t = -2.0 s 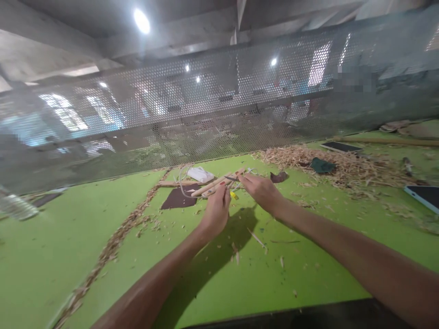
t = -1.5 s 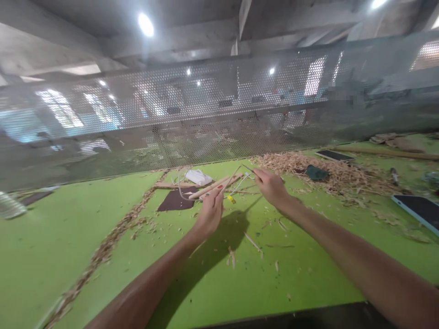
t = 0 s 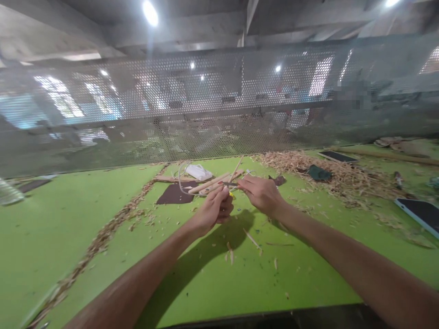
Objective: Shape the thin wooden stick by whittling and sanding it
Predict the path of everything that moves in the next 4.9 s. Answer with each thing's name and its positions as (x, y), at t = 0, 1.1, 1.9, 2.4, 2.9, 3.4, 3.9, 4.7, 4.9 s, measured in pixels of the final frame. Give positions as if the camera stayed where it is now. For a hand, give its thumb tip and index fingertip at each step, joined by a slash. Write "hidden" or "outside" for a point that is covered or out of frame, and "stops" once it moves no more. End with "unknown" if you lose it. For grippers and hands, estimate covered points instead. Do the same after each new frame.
thin wooden stick: (231, 179) (233, 182) (232, 184) (231, 185) (232, 187) (236, 187) (239, 195) (220, 216) (220, 218)
metal whittling knife: (233, 185) (232, 188) (231, 187) (235, 183) (239, 179) (251, 168) (258, 178) (233, 183) (230, 190)
right hand: (238, 186)/(233, 185) (236, 189)/(230, 186) (236, 188)/(231, 186) (239, 184)/(237, 182) (243, 181)/(240, 182) (255, 170)/(250, 171) (245, 175)/(250, 182) (239, 187)/(229, 185) (236, 192)/(227, 191)

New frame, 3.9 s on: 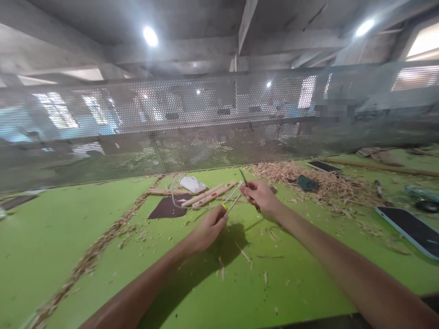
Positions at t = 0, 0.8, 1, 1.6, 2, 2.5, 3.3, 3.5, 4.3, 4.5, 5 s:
thin wooden stick: (231, 207) (212, 229) (211, 231) (219, 201) (216, 203) (215, 210) (218, 200) (218, 200) (217, 200) (216, 202) (215, 213)
metal whittling knife: (249, 189) (225, 195) (223, 201) (223, 199) (224, 197) (222, 199) (224, 196) (224, 196) (224, 194) (222, 199) (222, 198)
left hand: (229, 215)/(224, 222) (224, 201)/(223, 213) (226, 200)/(221, 212) (225, 197)/(218, 211) (223, 196)/(221, 207) (227, 198)/(220, 211) (224, 196)/(215, 213) (224, 195)/(214, 212) (223, 198)/(218, 210) (224, 198)/(222, 209) (227, 198)/(219, 210)
right hand: (236, 187)/(242, 193) (230, 199)/(221, 197) (228, 204)/(219, 203) (229, 200)/(219, 199) (228, 200)/(220, 195) (228, 202)/(222, 199) (228, 200)/(222, 195) (229, 199)/(222, 195) (230, 197)/(224, 192) (229, 199)/(224, 195) (230, 200)/(222, 197)

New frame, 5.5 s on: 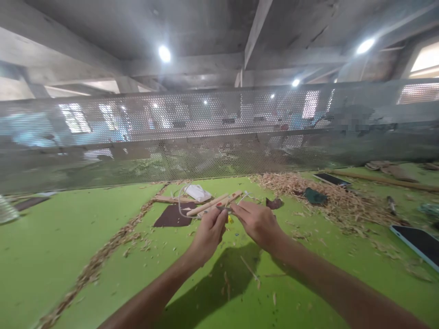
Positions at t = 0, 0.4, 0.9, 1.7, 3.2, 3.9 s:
thin wooden stick: (224, 212) (224, 210) (225, 210) (220, 222) (223, 208) (223, 207)

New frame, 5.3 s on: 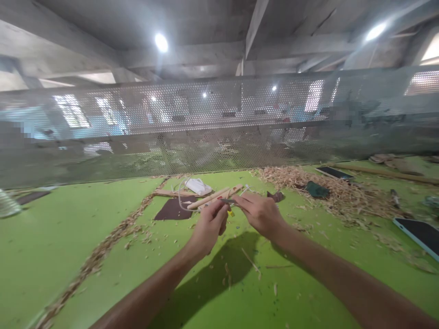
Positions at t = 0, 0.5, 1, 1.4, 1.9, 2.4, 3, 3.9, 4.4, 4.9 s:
thin wooden stick: (226, 203) (225, 203) (226, 204) (227, 205) (225, 205) (221, 220) (222, 221) (223, 216) (226, 213) (225, 217)
metal whittling knife: (230, 201) (231, 198) (233, 196) (239, 189) (236, 189) (230, 201) (230, 203) (235, 199) (253, 180) (229, 205)
right hand: (240, 201)/(231, 197) (242, 198)/(231, 199) (245, 195)/(237, 195) (247, 192)/(241, 188) (244, 196)/(236, 191) (236, 203)/(228, 198) (240, 203)/(230, 202) (241, 199)/(235, 198) (257, 184)/(250, 183) (237, 206)/(229, 207)

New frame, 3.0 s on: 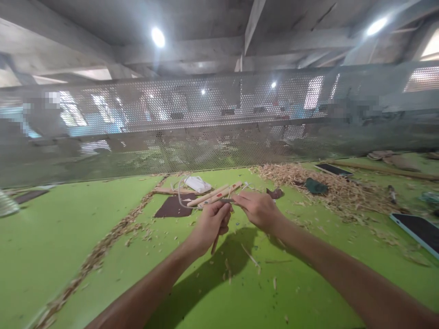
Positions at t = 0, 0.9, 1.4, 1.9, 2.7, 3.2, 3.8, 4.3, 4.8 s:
thin wooden stick: (222, 218) (223, 213) (226, 210) (225, 214) (225, 212) (226, 211) (227, 212) (231, 212) (226, 212)
metal whittling knife: (230, 200) (235, 196) (253, 178) (230, 203) (236, 197) (248, 180) (232, 196) (244, 185) (235, 196)
left hand: (236, 202)/(229, 214) (235, 203)/(229, 214) (232, 205)/(232, 216) (234, 204)/(230, 216) (236, 206)/(230, 216) (234, 206)/(232, 216) (237, 207)/(232, 218) (238, 210)/(237, 219) (237, 206)/(234, 215)
right hand: (240, 200)/(230, 200) (241, 196)/(235, 195) (257, 181)/(250, 180) (237, 204)/(229, 204) (242, 198)/(235, 199) (254, 185)/(246, 184) (241, 197)/(232, 195) (252, 187)/(245, 186) (242, 198)/(234, 195)

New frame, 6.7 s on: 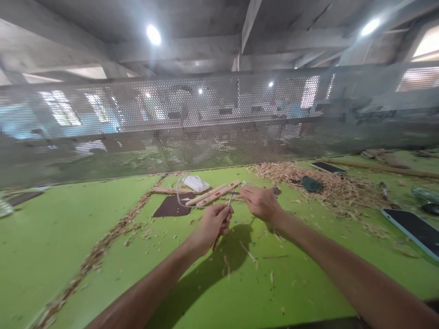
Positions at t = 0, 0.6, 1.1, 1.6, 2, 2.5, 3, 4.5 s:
thin wooden stick: (226, 210) (226, 209) (230, 208) (227, 207) (228, 206) (229, 207) (228, 206) (217, 204)
metal whittling knife: (235, 193) (230, 199) (241, 186) (229, 200) (230, 200) (234, 195) hidden (254, 208)
left hand: (234, 206)/(232, 215) (232, 204)/(231, 214) (237, 208)/(234, 216) (232, 203)/(231, 213) (236, 204)/(230, 214) (234, 206)/(232, 214) (235, 205)/(233, 212) (223, 202)/(223, 205)
right hand: (242, 194)/(235, 193) (236, 201)/(232, 200) (247, 188)/(241, 186) (235, 201)/(227, 202) (237, 199)/(233, 201) (241, 194)/(236, 194) unknown

